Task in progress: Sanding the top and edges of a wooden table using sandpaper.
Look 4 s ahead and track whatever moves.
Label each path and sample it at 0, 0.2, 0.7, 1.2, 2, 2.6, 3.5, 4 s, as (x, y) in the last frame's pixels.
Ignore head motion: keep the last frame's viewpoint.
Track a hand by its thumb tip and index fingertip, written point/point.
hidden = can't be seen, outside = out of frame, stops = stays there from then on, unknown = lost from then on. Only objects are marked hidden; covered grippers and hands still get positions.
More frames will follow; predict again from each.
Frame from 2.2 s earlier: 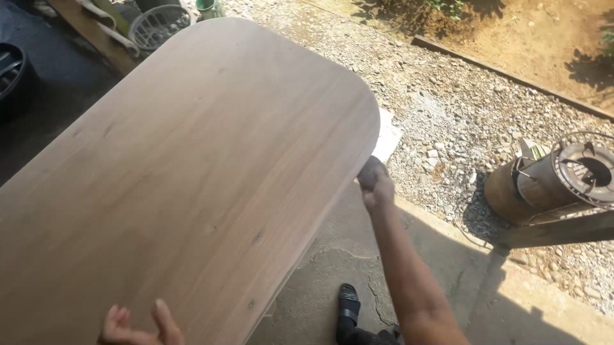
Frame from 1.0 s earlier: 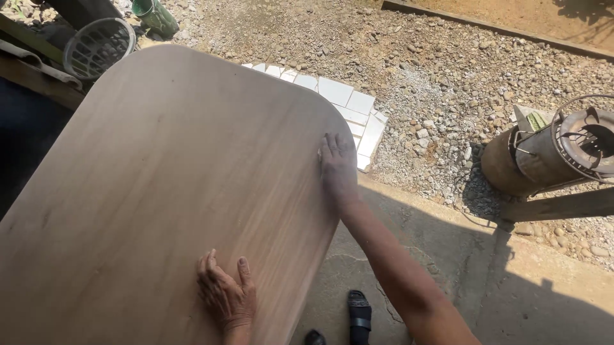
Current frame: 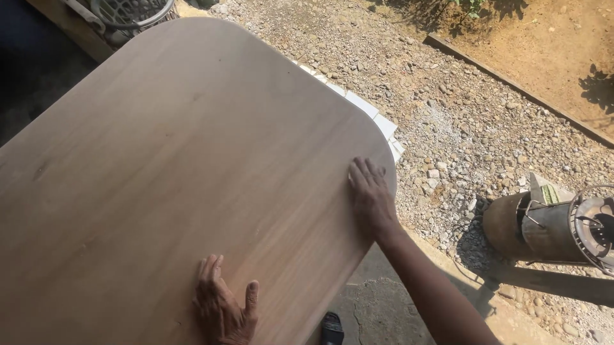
small folded piece of sandpaper: (370, 172) (357, 193) (348, 184) (303, 225) (252, 327) (281, 254) (303, 221) (289, 238)
left hand: (257, 282)/(219, 258) (258, 278)/(221, 255) (260, 273)/(220, 250) (260, 274)/(218, 251) (165, 270)/(127, 265) (133, 280)/(85, 288) (130, 283)/(84, 285) (132, 280)/(88, 282)
right hand: (359, 180)/(355, 162) (339, 201)/(340, 182) (331, 193)/(330, 176) (296, 237)/(289, 213) outside/(233, 338) (261, 261)/(263, 243) (288, 220)/(293, 202) (269, 240)/(277, 225)

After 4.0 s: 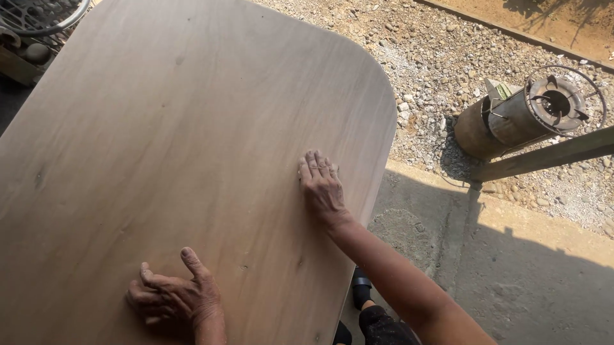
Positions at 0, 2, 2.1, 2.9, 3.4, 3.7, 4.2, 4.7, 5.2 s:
small folded piece of sandpaper: (319, 170) (300, 113) (323, 47) (336, 85) (303, 149) (256, 250) (257, 264) (281, 234) (283, 214)
right hand: (301, 177)/(304, 162) (303, 137)/(284, 124) (325, 62)/(312, 49) (350, 97)/(337, 108) (320, 150)/(311, 167) (282, 226)/(273, 254) (288, 253)/(270, 268) (303, 228)/(288, 246) (300, 211)/(294, 234)

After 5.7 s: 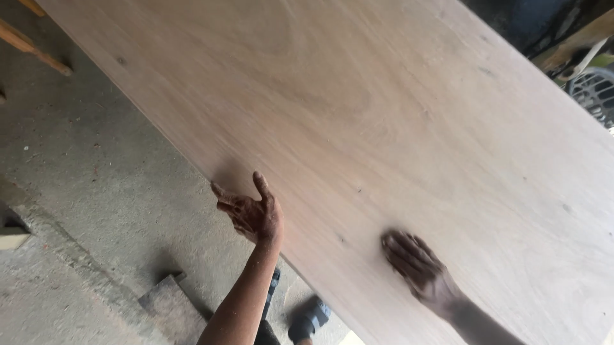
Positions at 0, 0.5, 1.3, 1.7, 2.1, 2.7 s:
small folded piece of sandpaper: (399, 243) (395, 249) (328, 180) outside (446, 314) (438, 285)
left hand: (258, 171)/(210, 184) (257, 172)/(210, 183) (255, 175)/(207, 187) (248, 171)/(203, 183) (248, 175)/(205, 186) (246, 176)/(206, 189)
right hand: (388, 258)/(377, 241) (391, 260)/(379, 247) (329, 209)/(317, 189) outside/(473, 332) (434, 329)/(427, 299) (427, 315)/(426, 288)

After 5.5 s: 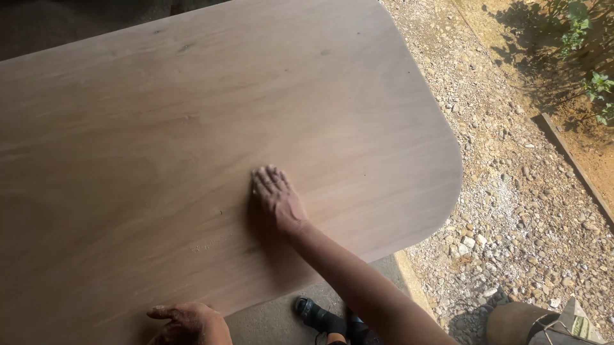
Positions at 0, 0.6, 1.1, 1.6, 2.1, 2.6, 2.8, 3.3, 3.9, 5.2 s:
small folded piece of sandpaper: (265, 180) (289, 251) (459, 197) (456, 192) (459, 178) (452, 147) (454, 157) (462, 174) (449, 151) (458, 175)
left hand: (159, 302)/(123, 327) (204, 305)/(165, 322) unknown
right hand: (282, 186)/(275, 164) (322, 260)/(301, 232) (457, 205)/(459, 192) (468, 193)/(450, 184) (468, 177)/(451, 169) (463, 150)/(441, 145) (465, 163)/(443, 159) (472, 173)/(452, 166) (460, 158)/(436, 158) (466, 174)/(447, 170)

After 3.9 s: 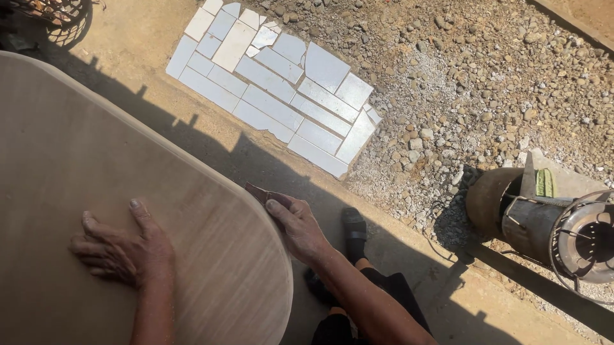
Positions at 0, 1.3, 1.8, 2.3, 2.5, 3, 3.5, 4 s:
small folded piece of sandpaper: (259, 195) (283, 226) (281, 218) (230, 177) (258, 193) (233, 174) (190, 152) (207, 162)
right hand: (271, 204)/(255, 207) (286, 225)/(272, 220) (287, 223)/(271, 217) (242, 181)/(230, 183) (259, 192)/(247, 192) (236, 175)/(224, 175) (198, 156)/(190, 154) (222, 170)/(211, 166)

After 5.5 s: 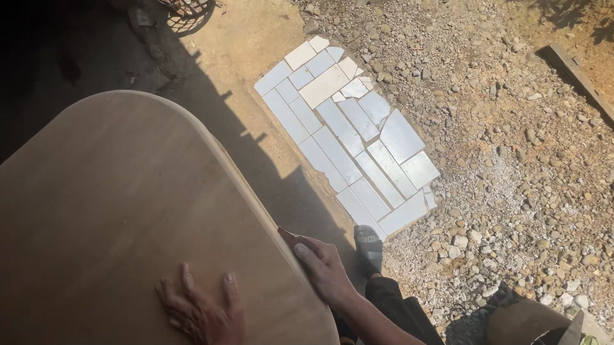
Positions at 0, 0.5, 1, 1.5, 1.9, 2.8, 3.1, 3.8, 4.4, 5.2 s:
small folded piece of sandpaper: (289, 238) (260, 186) (233, 150) (231, 149) (242, 167) (284, 252) (282, 256) (276, 218) (199, 108) (172, 97)
left hand: (231, 275)/(182, 266) (234, 273)/(185, 263) (234, 275)/(186, 264) (234, 275)/(186, 264) (235, 273)/(184, 263) (236, 271)/(188, 264) (236, 272)/(188, 264) (233, 269)/(182, 261) (167, 162)/(118, 168) (158, 156)/(105, 167)
right hand: (289, 236)/(275, 225) (261, 188)/(250, 183) (241, 160)/(233, 157) (240, 166)/(233, 154) (251, 184)/(245, 172) (304, 281)/(289, 252) (297, 273)/(282, 245) (276, 217)/(266, 204) (207, 115)/(203, 111) (175, 100)/(183, 111)

